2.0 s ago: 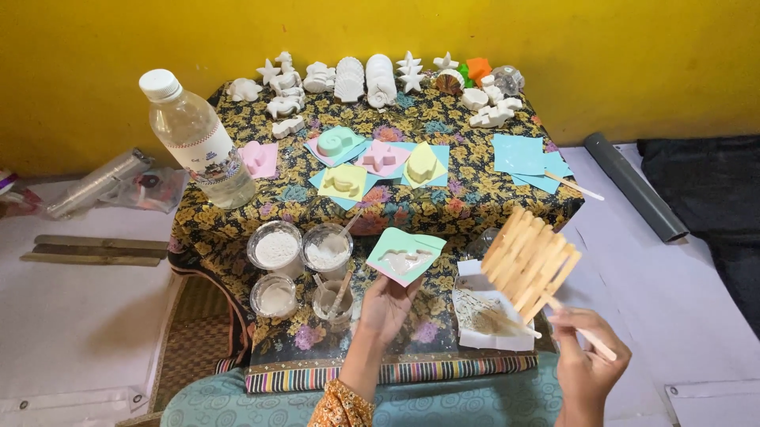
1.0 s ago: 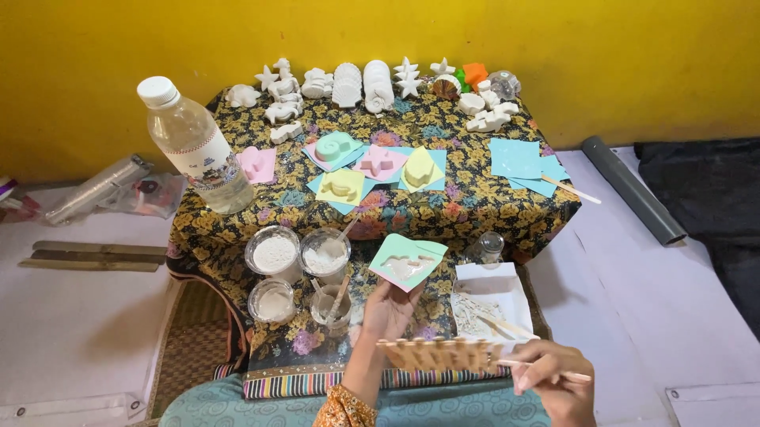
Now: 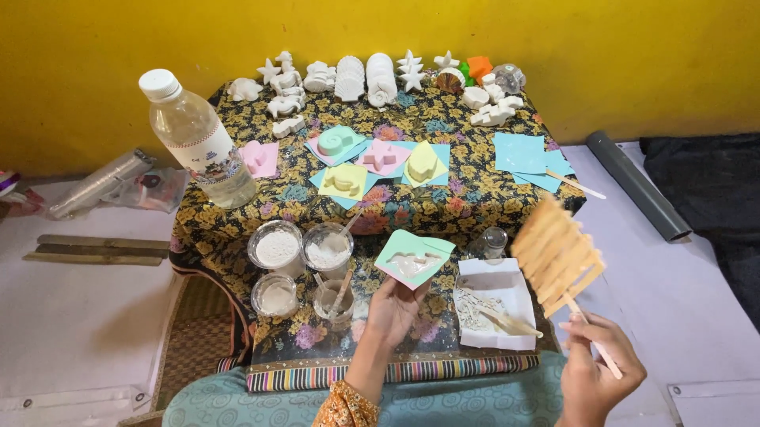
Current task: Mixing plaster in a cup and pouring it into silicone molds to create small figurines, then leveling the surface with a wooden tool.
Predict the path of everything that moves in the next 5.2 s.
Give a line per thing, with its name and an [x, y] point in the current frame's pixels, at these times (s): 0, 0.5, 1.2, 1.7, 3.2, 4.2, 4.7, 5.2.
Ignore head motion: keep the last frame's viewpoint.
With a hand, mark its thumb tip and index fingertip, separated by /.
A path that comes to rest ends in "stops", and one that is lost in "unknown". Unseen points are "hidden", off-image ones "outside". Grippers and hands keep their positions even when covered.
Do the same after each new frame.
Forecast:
wooden popsicle-stick fan: [557, 257] [455, 327] [532, 260] [463, 305] [485, 284] [483, 286] [523, 271] [467, 295]
right hand: [575, 317]/[565, 326] [527, 356]/[520, 367] [553, 314]/[547, 328] [518, 347]/[520, 362] [538, 341]/[535, 357] [528, 343]/[523, 359] [544, 325]/[537, 340] [520, 340]/[521, 365]

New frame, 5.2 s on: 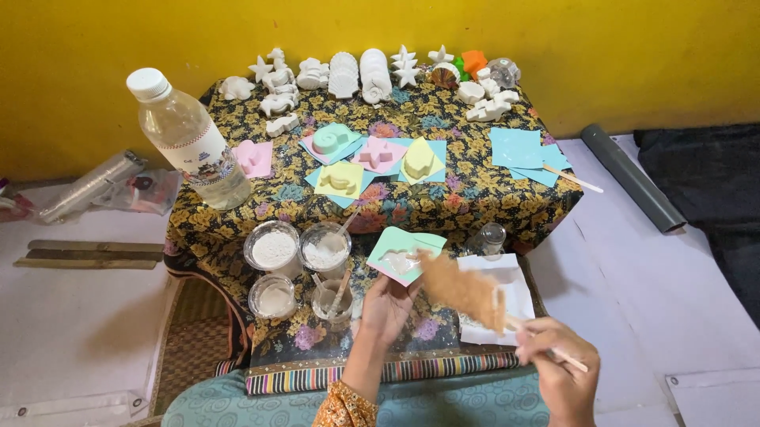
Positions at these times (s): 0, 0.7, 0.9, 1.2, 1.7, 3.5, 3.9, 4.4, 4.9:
wooden popsicle-stick fan: [465, 292] [519, 263] [480, 290] [488, 288] [426, 382] [392, 289] [443, 317] [449, 320] [527, 243]
left hand: [391, 272]/[401, 254] [391, 272]/[401, 256] [391, 271]/[402, 256] [393, 273]/[403, 257] [392, 274]/[405, 259] [375, 268]/[386, 261] [386, 273]/[402, 258] [388, 272]/[398, 256] [390, 272]/[403, 260]
right hand: [520, 336]/[521, 361] [544, 327]/[538, 340] [530, 341]/[528, 360] [538, 344]/[535, 360] [500, 385]/[511, 407] [436, 347]/[434, 366] [510, 339]/[512, 361] [526, 338]/[527, 358] [550, 324]/[545, 336]

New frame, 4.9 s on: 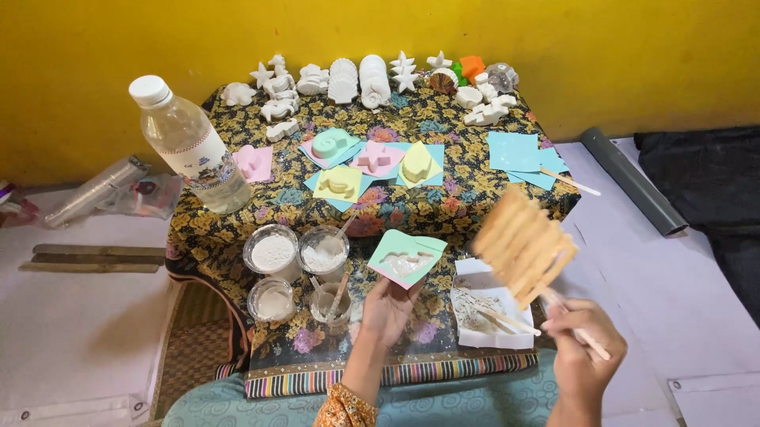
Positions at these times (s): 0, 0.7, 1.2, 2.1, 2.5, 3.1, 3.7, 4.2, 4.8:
wooden popsicle-stick fan: [525, 248] [435, 335] [555, 229] [473, 275] [530, 250] [482, 258] [479, 271] [479, 260] [537, 158]
left hand: [390, 277]/[403, 264] [389, 277]/[401, 263] [390, 281]/[400, 265] [386, 280]/[403, 274] [391, 280]/[403, 267] [408, 281]/[405, 277] [398, 284]/[402, 266] [398, 282]/[409, 269] [386, 288]/[390, 272]
right hand: [549, 328]/[544, 340] [515, 340]/[515, 358] [554, 290]/[544, 304] [545, 328]/[546, 343] [539, 316]/[533, 333] [518, 313]/[512, 327] [528, 319]/[527, 341] [538, 321]/[541, 339] [561, 197]/[543, 190]

